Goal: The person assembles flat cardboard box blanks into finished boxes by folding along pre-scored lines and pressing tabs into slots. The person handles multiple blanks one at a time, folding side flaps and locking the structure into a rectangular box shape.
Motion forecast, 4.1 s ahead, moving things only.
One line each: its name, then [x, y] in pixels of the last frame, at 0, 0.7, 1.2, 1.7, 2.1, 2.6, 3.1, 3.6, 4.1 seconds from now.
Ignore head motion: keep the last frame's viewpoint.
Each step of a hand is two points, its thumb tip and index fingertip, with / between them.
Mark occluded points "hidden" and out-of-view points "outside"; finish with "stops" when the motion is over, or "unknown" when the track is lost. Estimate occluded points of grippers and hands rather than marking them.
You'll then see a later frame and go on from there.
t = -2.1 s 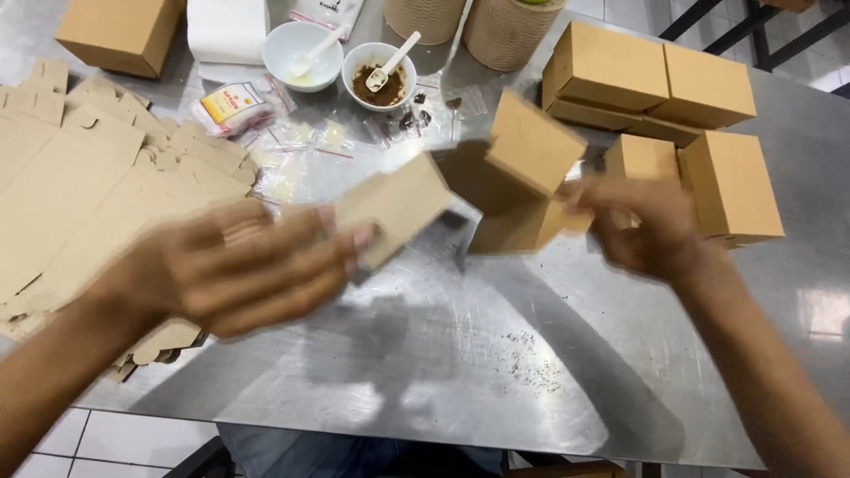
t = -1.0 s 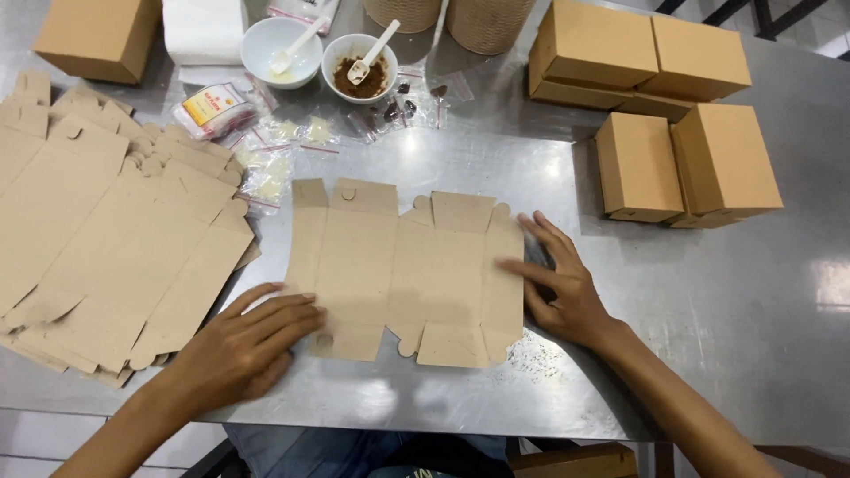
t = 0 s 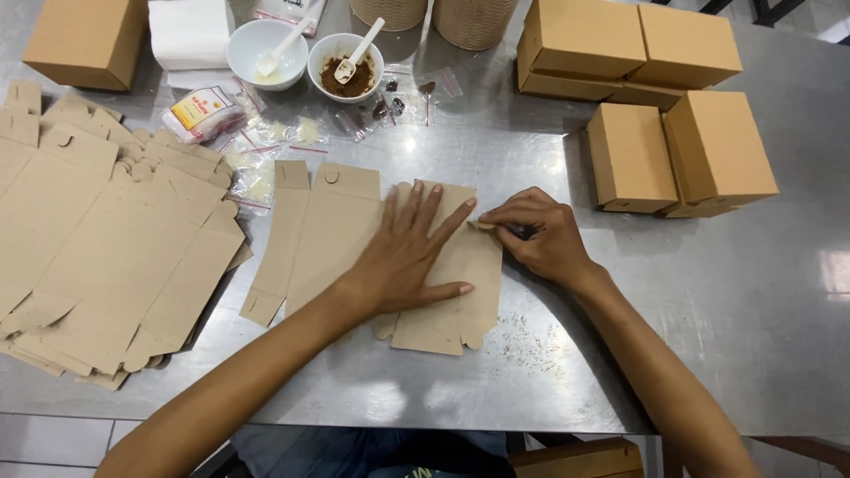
left hand: [471, 290]/[470, 206] [468, 289]/[469, 240] stops
right hand: [492, 223]/[480, 219] [493, 230]/[500, 227] [490, 229]/[500, 225] [475, 225]/[501, 222] [467, 223]/[499, 221] [486, 231]/[500, 224] [490, 232]/[499, 225] [481, 228]/[499, 224] [467, 224]/[500, 222]

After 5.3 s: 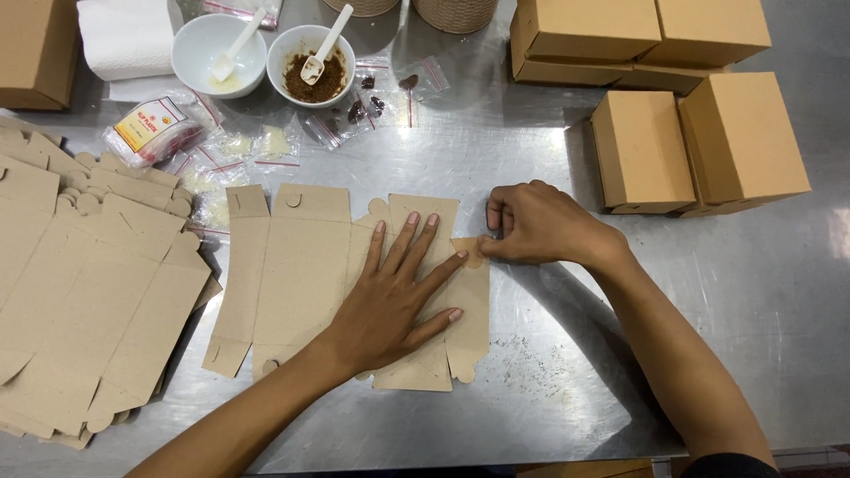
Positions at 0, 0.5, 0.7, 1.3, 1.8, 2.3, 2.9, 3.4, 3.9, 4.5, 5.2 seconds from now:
flat cardboard box blank: [355, 285] [355, 285] [353, 286] [354, 288] [354, 290] [353, 289] [353, 286] [352, 286] [352, 287] [339, 282] [326, 277]
right hand: [479, 246]/[496, 235] [478, 243]/[497, 234] [469, 241]/[495, 232] [468, 241]/[497, 233] [484, 243]/[494, 236] [466, 244]/[497, 234] [462, 245]/[499, 231] [486, 243]/[498, 234] [477, 240]/[494, 230] [461, 233]/[478, 217] [460, 311]/[425, 189]

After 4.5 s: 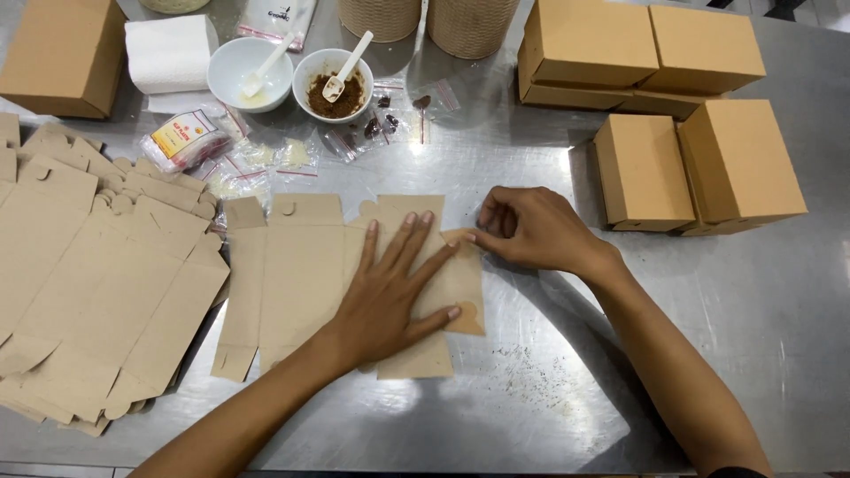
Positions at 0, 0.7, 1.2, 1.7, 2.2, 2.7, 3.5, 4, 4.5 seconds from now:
left hand: [463, 309]/[458, 244] [449, 286]/[441, 227] stops
right hand: [467, 242]/[484, 227] [464, 316]/[434, 199] [447, 314]/[441, 186] [439, 310]/[442, 186] [452, 321]/[441, 187] [460, 320]/[443, 184] [440, 315]/[442, 185] [434, 314]/[442, 185] [454, 323]/[439, 189]

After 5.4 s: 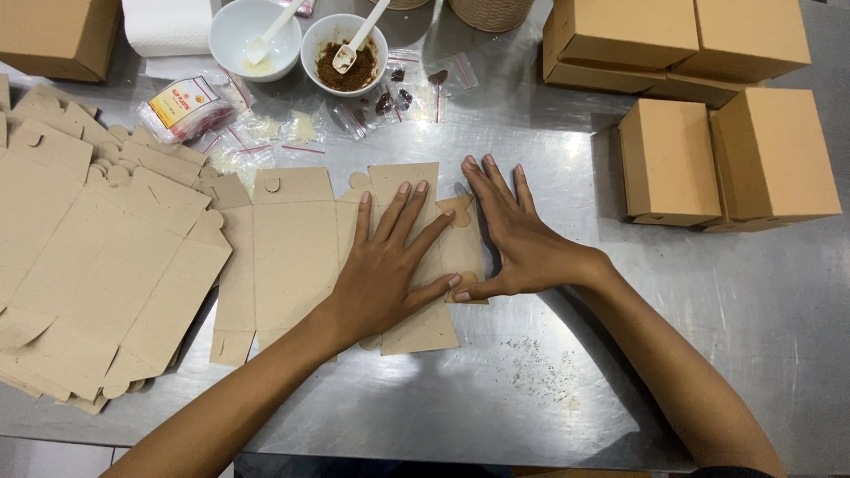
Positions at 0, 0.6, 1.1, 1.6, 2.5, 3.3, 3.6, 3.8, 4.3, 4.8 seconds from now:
flat cardboard box blank: [343, 263] [344, 267] [369, 300] [369, 302] [360, 305] [359, 295] stops
left hand: [463, 277]/[453, 214] [445, 226]/[452, 182] [452, 195]/[470, 180] [422, 181]/[437, 178] [449, 281]/[451, 231] [449, 287]/[446, 235] [444, 286]/[445, 237] stops
right hand: [455, 307]/[458, 170] [461, 320]/[476, 237] [511, 313]/[497, 301] [504, 317]/[502, 312] [461, 304]/[458, 262] [480, 293]/[482, 279] [474, 300]/[482, 278] [473, 302]/[481, 278] [454, 315]/[482, 277] [470, 302]/[482, 277]

